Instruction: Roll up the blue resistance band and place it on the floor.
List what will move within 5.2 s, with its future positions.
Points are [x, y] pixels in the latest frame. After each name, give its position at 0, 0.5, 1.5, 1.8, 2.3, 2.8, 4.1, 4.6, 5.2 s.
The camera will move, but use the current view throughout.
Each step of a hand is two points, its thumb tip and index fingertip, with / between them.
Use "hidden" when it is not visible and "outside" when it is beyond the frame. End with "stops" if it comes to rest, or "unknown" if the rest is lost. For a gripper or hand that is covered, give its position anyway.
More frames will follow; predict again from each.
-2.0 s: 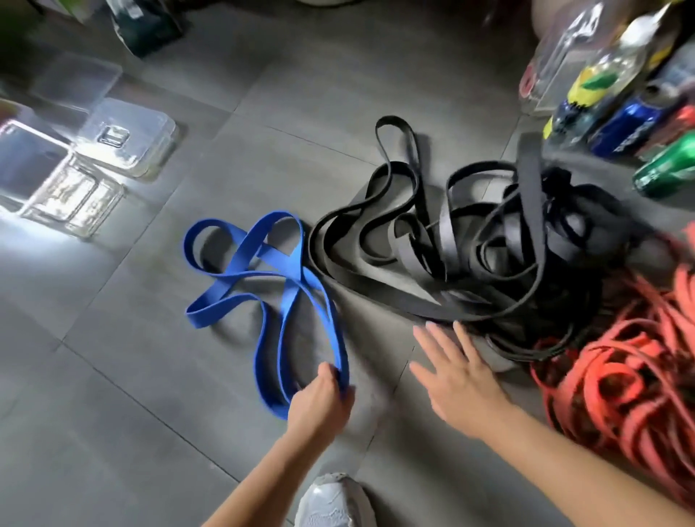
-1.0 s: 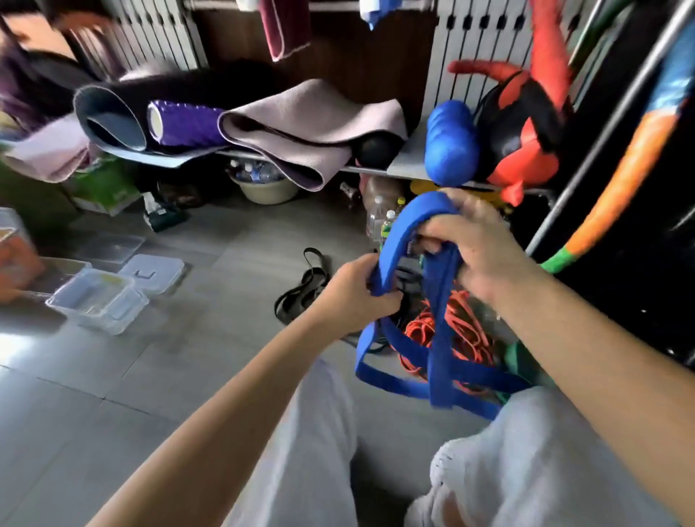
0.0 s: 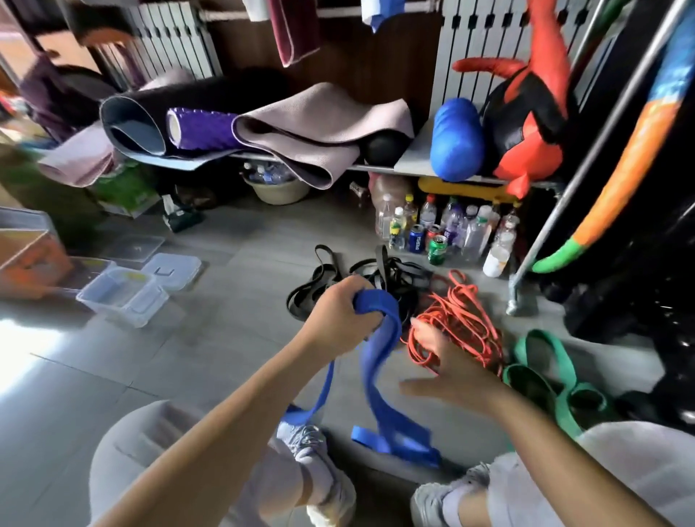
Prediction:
blue resistance band: [378, 359] [391, 367] [381, 398] [383, 400] [390, 411] [395, 411] [372, 393] [386, 410] [391, 443]
left hand: [368, 316]/[372, 309] [387, 375]/[385, 334] [372, 398]/[381, 359] [368, 414]/[371, 384] [378, 424]/[377, 404] [365, 428]/[372, 404] [356, 394]/[356, 378] [378, 416]/[376, 394] [387, 455]/[384, 427]
right hand: [393, 398]/[402, 324] [370, 398]/[368, 350] [373, 417]/[376, 384] [389, 414]/[379, 390] [397, 426]/[385, 402] [404, 428]/[391, 400] [366, 432]/[375, 409] [382, 425]/[381, 420] [387, 465]/[388, 453]

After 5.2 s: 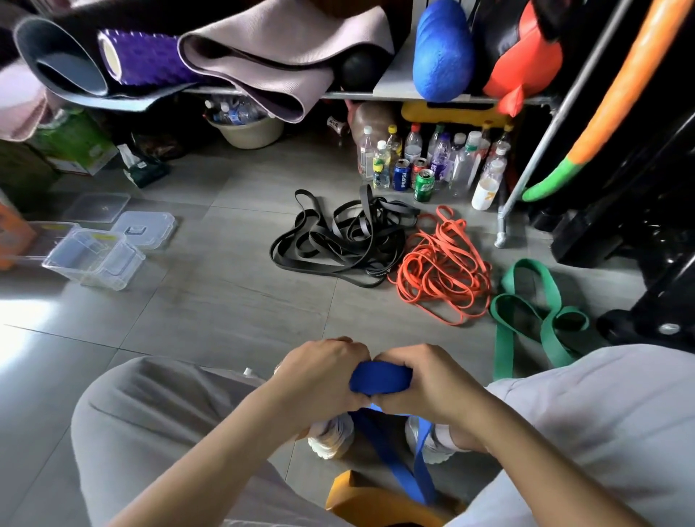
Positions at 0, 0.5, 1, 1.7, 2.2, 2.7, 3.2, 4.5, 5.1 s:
blue resistance band: [380, 378] [373, 352] [375, 349] [378, 347] [376, 371] [374, 345] [372, 336] [366, 342] [368, 301]
left hand: [376, 389]/[372, 363] [360, 367]/[356, 337] [377, 368]/[363, 333] [367, 359]/[360, 328] [375, 389]/[380, 335] [364, 354]/[376, 321] [357, 341]/[355, 313] [366, 364]/[367, 303] [353, 312]/[357, 281]
right hand: [377, 399]/[377, 387] [371, 382]/[362, 344] [372, 378]/[369, 350] [382, 372]/[380, 332] [371, 396]/[370, 366] [375, 373]/[365, 333] [373, 369]/[371, 332] [367, 367]/[365, 337] [378, 336]/[375, 290]

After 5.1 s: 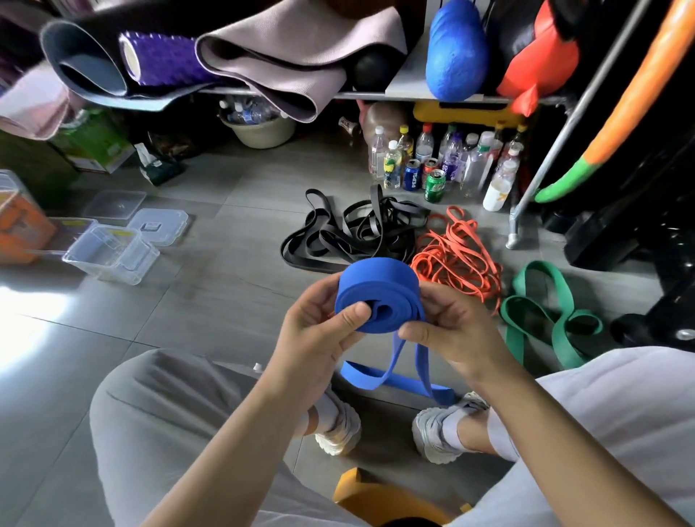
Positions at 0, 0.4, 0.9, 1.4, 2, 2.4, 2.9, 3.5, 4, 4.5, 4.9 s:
blue resistance band: [379, 297] [384, 323] [370, 296] [378, 274] [366, 205] [373, 147] [374, 204] [383, 176] [386, 226] [388, 171] [396, 195]
left hand: [365, 307]/[369, 276] [381, 350]/[379, 288] [363, 314]/[369, 273] [364, 290]/[356, 251] [360, 220]/[354, 183] [371, 160]/[368, 143] [377, 212]/[376, 179] [375, 188]/[369, 161] [385, 241]/[388, 193] [382, 183]/[372, 159] [387, 211]/[366, 173]
right hand: [388, 331]/[386, 286] [388, 346]/[385, 317] [397, 327]/[387, 284] [387, 298]/[389, 261] [387, 236]/[378, 191] [392, 163]/[389, 130] [378, 214]/[371, 197] [401, 199]/[396, 154] [382, 241]/[384, 219] [410, 196]/[404, 159] [406, 212]/[405, 164]

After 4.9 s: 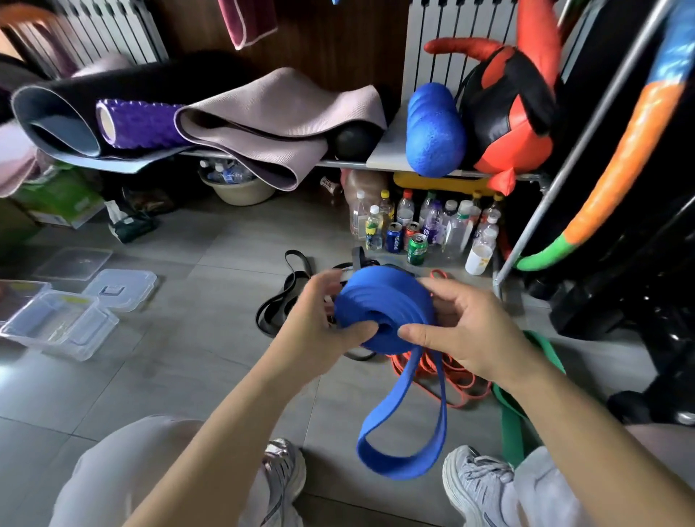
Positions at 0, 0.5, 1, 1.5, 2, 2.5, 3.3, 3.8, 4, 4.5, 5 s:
blue resistance band: [383, 311] [392, 324] [395, 319] [392, 355] [386, 316] [390, 365] [373, 293] [396, 298] [407, 300] [419, 288] [371, 265]
left hand: [373, 325]/[348, 275] [381, 334]/[380, 305] [381, 328]/[373, 298] [391, 366]/[385, 328] [380, 328]/[367, 292] [383, 368]/[391, 313] [358, 298]/[342, 269] [379, 301]/[363, 275] [389, 296]/[376, 276] [393, 280]/[388, 256] [353, 265]/[346, 245]
right hand: [396, 337]/[393, 285] [404, 345]/[404, 306] [419, 339]/[420, 297] [399, 365]/[401, 314] [420, 347]/[417, 303] [400, 373]/[393, 339] [412, 326]/[420, 285] [433, 310]/[443, 286] [447, 313]/[446, 283] [443, 296]/[455, 283] [391, 271]/[400, 264]

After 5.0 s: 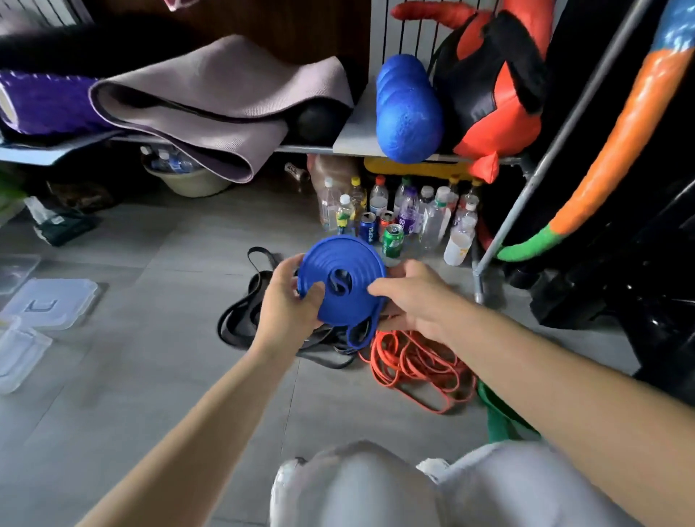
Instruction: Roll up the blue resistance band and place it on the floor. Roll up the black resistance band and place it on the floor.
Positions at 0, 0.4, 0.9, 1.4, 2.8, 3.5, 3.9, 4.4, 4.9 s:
blue resistance band: [341, 283] [322, 363] [296, 394] [295, 398] [290, 376] [289, 386] stops
black resistance band: [282, 317] [282, 317] [282, 317] [282, 317] [310, 313] [366, 253] [444, 287] [435, 241] [363, 227]
left hand: [319, 282]/[310, 257] [305, 368]/[303, 359] [277, 404]/[282, 389] [323, 414]/[272, 391] [310, 379]/[287, 354] [354, 272]/[348, 251] [399, 326]/[395, 321] [416, 192]/[443, 171] [307, 139]/[328, 103]
right hand: [366, 287]/[377, 276] [339, 373]/[343, 367] [311, 405]/[315, 398] [317, 409]/[318, 401] [333, 354]/[342, 345] [403, 223]/[415, 216] [512, 229]/[534, 223] [445, 321]/[453, 284] [379, 317]/[382, 309]

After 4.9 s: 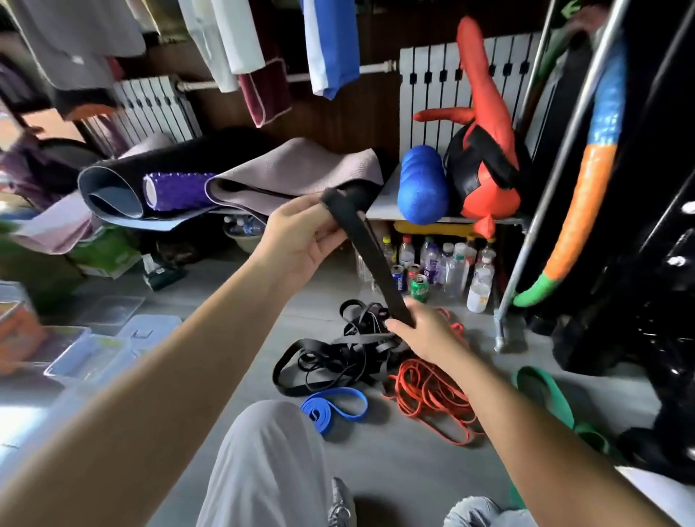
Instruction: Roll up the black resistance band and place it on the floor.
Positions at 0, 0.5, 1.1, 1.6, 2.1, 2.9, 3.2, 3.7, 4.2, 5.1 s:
black resistance band: [369, 259] [394, 160] [384, 325] [386, 420] [385, 422] [395, 379] [383, 391] [389, 391] [403, 372] [389, 226]
tangled bunch of black resistance bands: [337, 353] [337, 353] [337, 353] [337, 353] [359, 347] [381, 334] [409, 307] [463, 289] [476, 362] [476, 362]
left hand: [336, 215]/[344, 201] [333, 225]/[334, 208] [333, 311]/[336, 304] [352, 414]/[352, 412] [366, 423]/[361, 430] [368, 356]/[367, 359] [342, 353]/[344, 358] [363, 354]/[360, 360] [389, 346]/[392, 344] [379, 237]/[379, 234]
right hand: [384, 321]/[386, 315] [423, 131]/[426, 140] [431, 354]/[439, 353] [417, 410]/[422, 392] [397, 393]/[382, 377] [402, 324]/[399, 315] [427, 284]/[421, 277] [463, 231]/[467, 226] [391, 375]/[389, 335] [410, 197]/[415, 198]

